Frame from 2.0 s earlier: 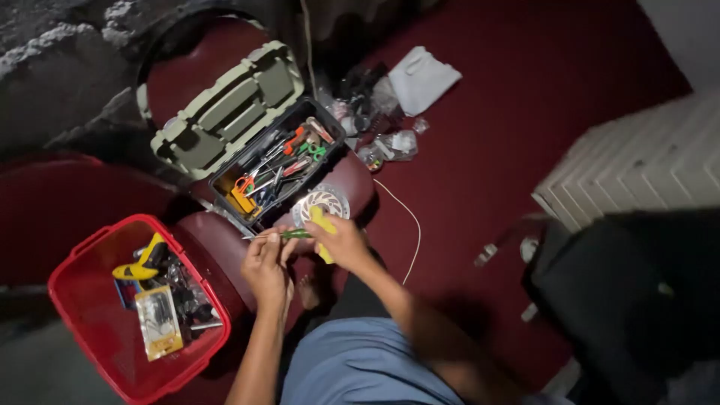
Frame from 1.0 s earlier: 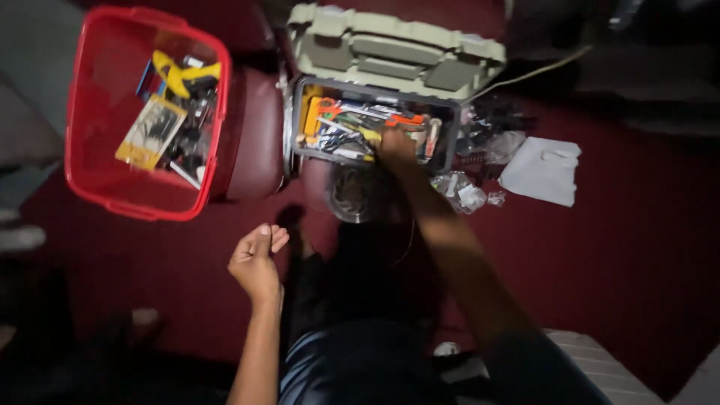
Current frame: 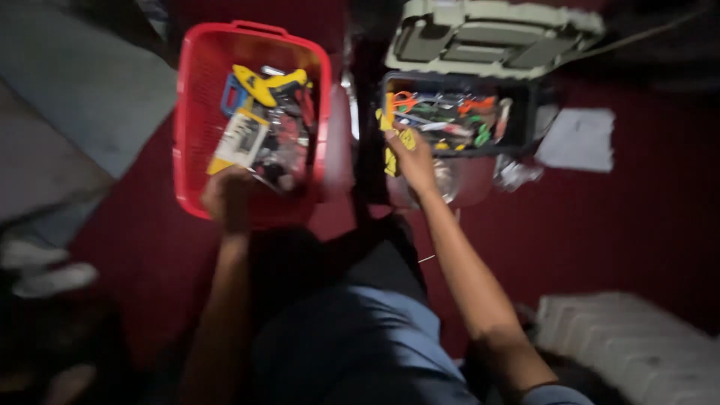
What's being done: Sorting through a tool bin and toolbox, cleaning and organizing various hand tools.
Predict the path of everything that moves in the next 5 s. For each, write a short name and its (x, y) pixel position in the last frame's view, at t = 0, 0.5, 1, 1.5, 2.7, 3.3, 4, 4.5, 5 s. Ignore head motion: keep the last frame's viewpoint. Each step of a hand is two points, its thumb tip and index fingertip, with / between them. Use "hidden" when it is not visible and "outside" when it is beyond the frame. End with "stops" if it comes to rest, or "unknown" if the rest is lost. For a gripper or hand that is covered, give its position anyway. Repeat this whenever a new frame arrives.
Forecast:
yellow cleaning cloth: (396, 146) (308, 162) (315, 171) (311, 168) (495, 178) (506, 96) (535, 129) (424, 186) (395, 199)
yellow blister pack of hex keys: (241, 142) (195, 112) (196, 107) (201, 115) (514, 128) (510, 73) (552, 142) stops
left hand: (229, 176)/(228, 172) (223, 135)/(216, 118) (217, 140)/(217, 129) (222, 145)/(227, 133) (417, 149)/(419, 132) (399, 162)/(400, 151) (308, 143)/(308, 138) (301, 113)/(297, 92) (282, 103)/(277, 104)
right hand: (390, 134)/(390, 126) (305, 151)/(307, 147) (311, 160)/(314, 157) (308, 155)/(311, 152) (490, 159)/(487, 152) (489, 94)/(495, 103) (547, 115)/(546, 119) (433, 176)/(433, 175) (402, 188)/(401, 186)

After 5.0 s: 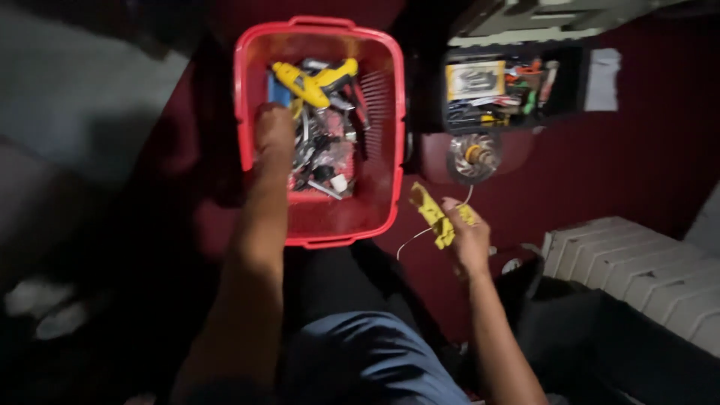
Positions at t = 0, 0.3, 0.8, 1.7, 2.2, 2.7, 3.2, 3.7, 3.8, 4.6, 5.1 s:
yellow cleaning cloth: (440, 217) (433, 214) (427, 249) (527, 244) (668, 209) (646, 255) (609, 234) (622, 220) (608, 217) (590, 215) (642, 201)
blue staple gun: (278, 90) (254, 92) (332, 188) (575, 256) (657, 246) outside outside outside outside outside outside
left hand: (279, 109)/(272, 111) (265, 116)/(263, 121) (291, 207)/(292, 209) (492, 222)/(489, 213) (590, 195)/(568, 179) (630, 203)/(604, 186) (618, 229)/(588, 178) (596, 240)/(583, 177) (600, 246)/(585, 178) (586, 236)/(568, 181) (562, 230)/(540, 176)
right hand: (448, 206)/(444, 200) (440, 200)/(435, 197) (431, 232)/(421, 231) (512, 243)/(504, 228) (662, 219)/(678, 190) (635, 244)/(650, 216) (617, 219)/(612, 195) (614, 213)/(618, 188) (590, 220)/(602, 195) (568, 229)/(585, 195) (621, 223)/(630, 188)

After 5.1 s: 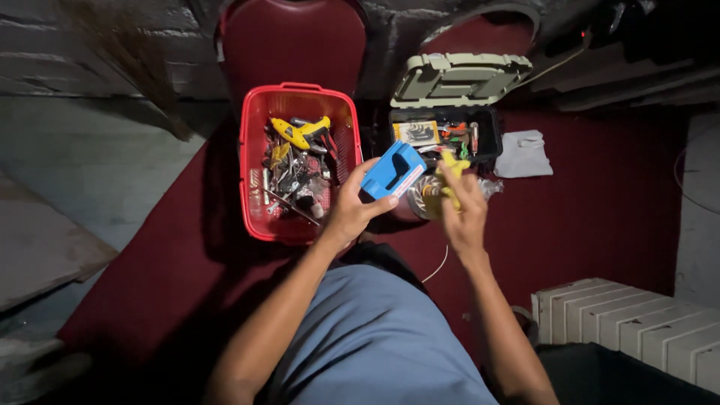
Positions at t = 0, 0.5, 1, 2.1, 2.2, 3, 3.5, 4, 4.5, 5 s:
yellow cleaning cloth: (452, 178) (453, 185) (406, 177) (421, 175) (414, 166) (426, 164) (397, 173) (375, 178) (373, 183) (371, 183)
blue staple gun: (393, 174) (391, 187) (374, 204) (399, 159) (390, 151) (420, 123) stops
left hand: (396, 200)/(383, 161) (396, 206)/(389, 183) (389, 212)/(377, 201) (348, 202)/(352, 188) (357, 207)/(351, 199) (350, 224)/(352, 217) (329, 199)/(329, 195) (317, 161)/(317, 157) (312, 136)/(313, 134) (300, 123)/(289, 108)
right hand: (446, 199)/(438, 165) (457, 191)/(457, 167) (411, 175)/(406, 161) (410, 143)/(423, 153) (400, 135)/(417, 147) (420, 138)/(420, 140) (413, 156)/(401, 157) (383, 166)/(376, 160) (380, 173)/(375, 168) (380, 174)/(375, 170)

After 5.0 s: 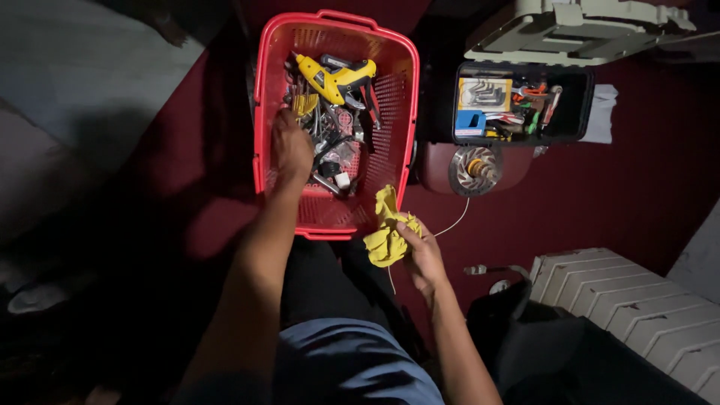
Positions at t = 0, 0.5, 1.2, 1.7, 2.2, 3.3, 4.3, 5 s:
yellow cleaning cloth: (388, 233) (387, 233) (368, 244) (373, 253) (429, 284) (461, 296) (523, 346) (556, 319)
long hex key set in yellow holder: (305, 105) (283, 96) (278, 135) (259, 153) (385, 201) (435, 265) (488, 309) (522, 265)
left hand: (303, 131)/(290, 111) (283, 109)/(285, 109) (282, 148)/(269, 133) (271, 160)/(270, 143) (386, 207)/(394, 195) (412, 258)/(444, 228) (458, 298)/(495, 268) (534, 272)/(537, 260)
right hand: (401, 225)/(395, 214) (398, 224)/(391, 215) (381, 232)/(370, 226) (385, 238)/(372, 238) (452, 268)/(429, 231) (460, 343)/(467, 316) (520, 328)/(519, 319) (541, 316)/(549, 309)

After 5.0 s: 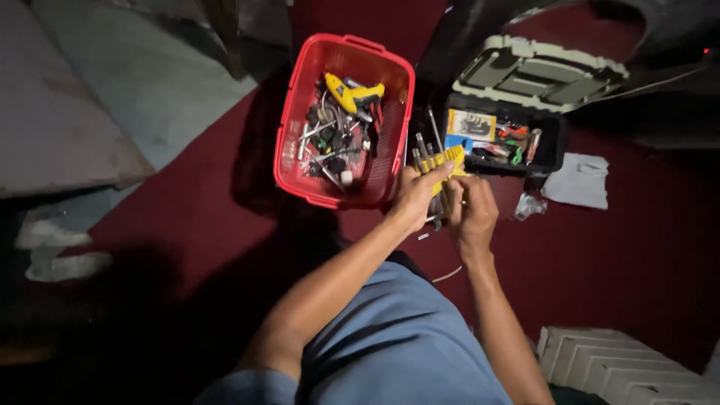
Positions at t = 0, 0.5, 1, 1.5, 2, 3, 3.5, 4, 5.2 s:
yellow cleaning cloth: (459, 186) (461, 192) (448, 178) (439, 178) (437, 185) (416, 231) (413, 233) (377, 240) (318, 169)
long hex key set in yellow holder: (442, 164) (447, 165) (427, 163) (416, 160) (406, 152) (401, 158) (399, 162) (345, 178) (213, 104)
left hand: (449, 166)/(454, 165) (454, 166)/(454, 157) (434, 160)/(439, 156) (424, 158)/(422, 150) (412, 144)/(415, 129) (401, 153)/(404, 131) (400, 159)/(402, 134) (334, 177)/(342, 157) (202, 92)/(210, 81)
right hand: (449, 184)/(454, 179) (472, 175)/(464, 175) (452, 187)/(454, 179) (442, 193)/(445, 188) (441, 186)/(443, 182) (419, 202)/(411, 209) (417, 203)/(411, 214) (366, 218)/(365, 215) (329, 155)/(327, 145)

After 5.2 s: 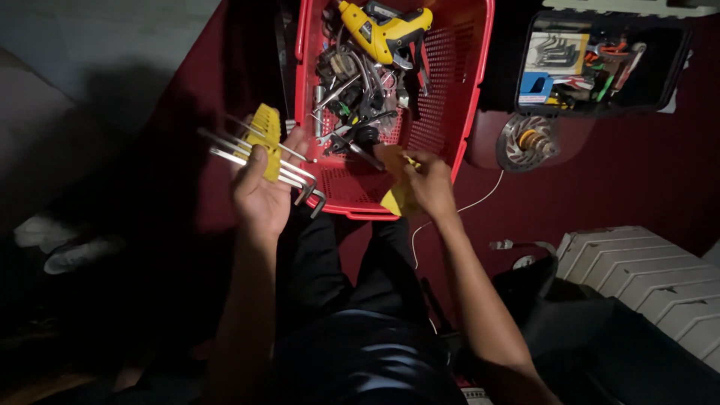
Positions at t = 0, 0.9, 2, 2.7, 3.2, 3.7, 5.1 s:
yellow cleaning cloth: (397, 186) (343, 129) (456, 248) (452, 256) (446, 244) (438, 241) hidden
long hex key set in yellow holder: (263, 142) (265, 146) (310, 133) (386, 105) (400, 54) (388, 77) (388, 77)
black and yellow screwdriver: hidden hidden (460, 205) (460, 212) (454, 198) (445, 194) (403, 116)
left hand: (259, 149)/(258, 118) (262, 151)/(260, 126) (296, 132)/(304, 104) (386, 104)/(381, 99) (401, 66)/(395, 52) (324, 113)/(320, 110) (335, 119)/(334, 122)
right hand: (409, 166)/(404, 152) (344, 103)/(353, 113) (461, 218)/(453, 217) (460, 229)/(451, 222) (450, 219)/(443, 216) (441, 217)/(434, 214) (394, 168)/(400, 166)

